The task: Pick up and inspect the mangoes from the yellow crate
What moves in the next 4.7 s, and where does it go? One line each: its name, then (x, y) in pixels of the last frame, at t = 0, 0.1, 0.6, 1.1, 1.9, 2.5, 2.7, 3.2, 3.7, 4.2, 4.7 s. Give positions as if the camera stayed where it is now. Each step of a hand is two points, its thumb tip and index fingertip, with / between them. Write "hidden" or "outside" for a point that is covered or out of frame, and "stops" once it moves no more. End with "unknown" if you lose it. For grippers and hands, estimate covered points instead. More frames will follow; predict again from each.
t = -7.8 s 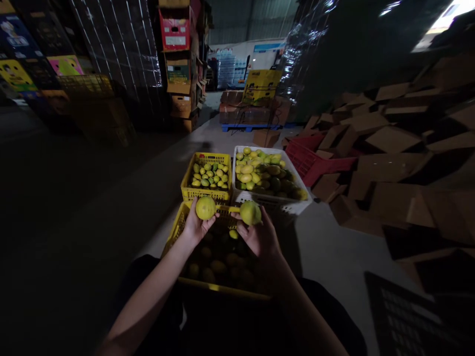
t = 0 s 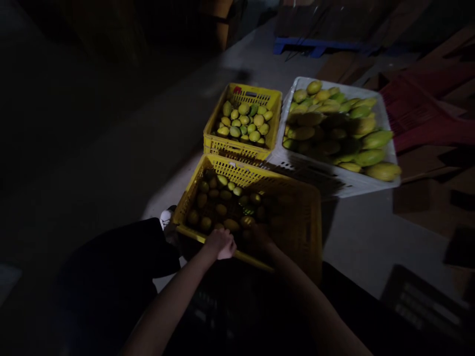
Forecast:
oval yellow mango: hidden hidden (269, 203) (270, 220) (275, 156) (268, 172) (264, 171) (267, 164) (256, 168) (251, 174) (256, 162)
plump yellow mango: hidden hidden (284, 224) (289, 246) (312, 192) (314, 182) (309, 182) (304, 180) (291, 184) (288, 183) (297, 173)
left hand: (233, 243)/(229, 243) (233, 243)/(229, 243) (241, 231)/(242, 236) unknown

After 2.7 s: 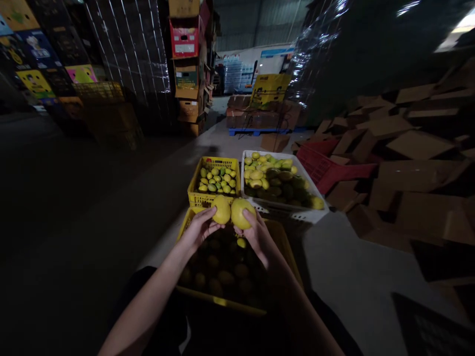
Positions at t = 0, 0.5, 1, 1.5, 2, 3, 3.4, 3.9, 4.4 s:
left hand: (217, 208)/(220, 210) (214, 208)/(217, 203) (213, 203)/(222, 211) (225, 211)/(223, 208) (222, 215)/(213, 197) (216, 205)/(217, 200) (226, 211)/(227, 207) (227, 219)/(217, 202) (214, 204)/(215, 202)
right hand: (241, 209)/(241, 206) (250, 200)/(243, 205) (242, 204)/(232, 216) (234, 210)/(234, 214) (230, 221)/(243, 201) (237, 211)/(230, 210) (232, 218)/(232, 216) (229, 219)/(241, 206) (240, 214)/(238, 206)

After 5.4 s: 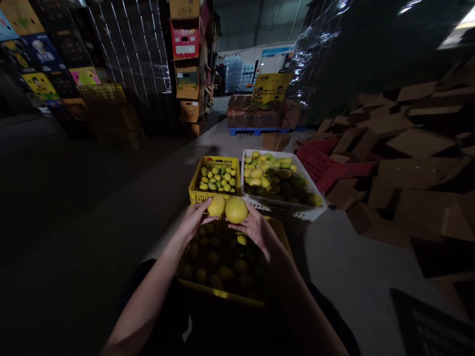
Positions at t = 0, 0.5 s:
right hand: (243, 201)/(232, 207) (238, 203)/(227, 216)

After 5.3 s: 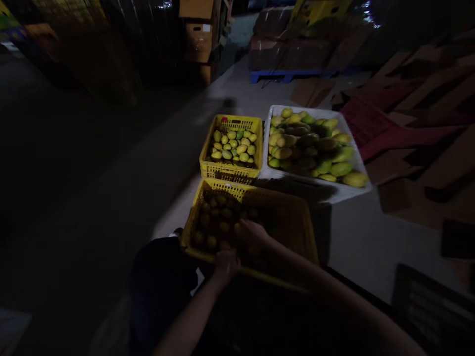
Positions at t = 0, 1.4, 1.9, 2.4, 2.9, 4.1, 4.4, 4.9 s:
large elongated yellow mango: hidden (301, 222) (296, 222) (294, 219) (300, 216) (287, 223) (293, 219) (302, 218)
small yellow mango: hidden hidden hidden (236, 200) (259, 202) (268, 200) (274, 206) (271, 209)
right hand: (238, 232)/(239, 227) (287, 221)/(299, 216) (284, 223)/(295, 215) (283, 220)/(287, 213) (301, 225)/(299, 213) (276, 227)/(295, 209) (276, 226)/(296, 205) (287, 226)/(320, 208)

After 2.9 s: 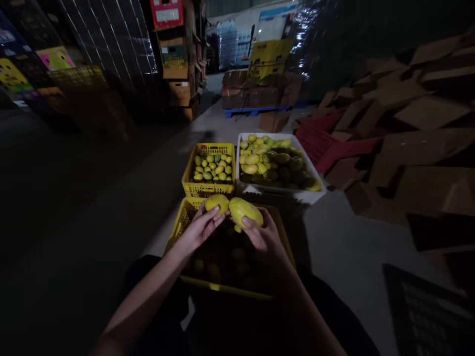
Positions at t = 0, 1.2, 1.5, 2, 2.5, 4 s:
large elongated yellow mango: (246, 212) (238, 219) (243, 216) (247, 212) (250, 211) (250, 208)
left hand: (220, 207)/(217, 201) (224, 210)/(213, 190) (229, 219)/(216, 195) (228, 222)/(220, 196) (215, 207)/(214, 203) (214, 201)/(218, 199)
right hand: (244, 217)/(248, 210) (232, 225)/(240, 205) (231, 223)/(244, 204) (237, 221)/(257, 202) (259, 209)/(248, 204) (255, 210)/(254, 202)

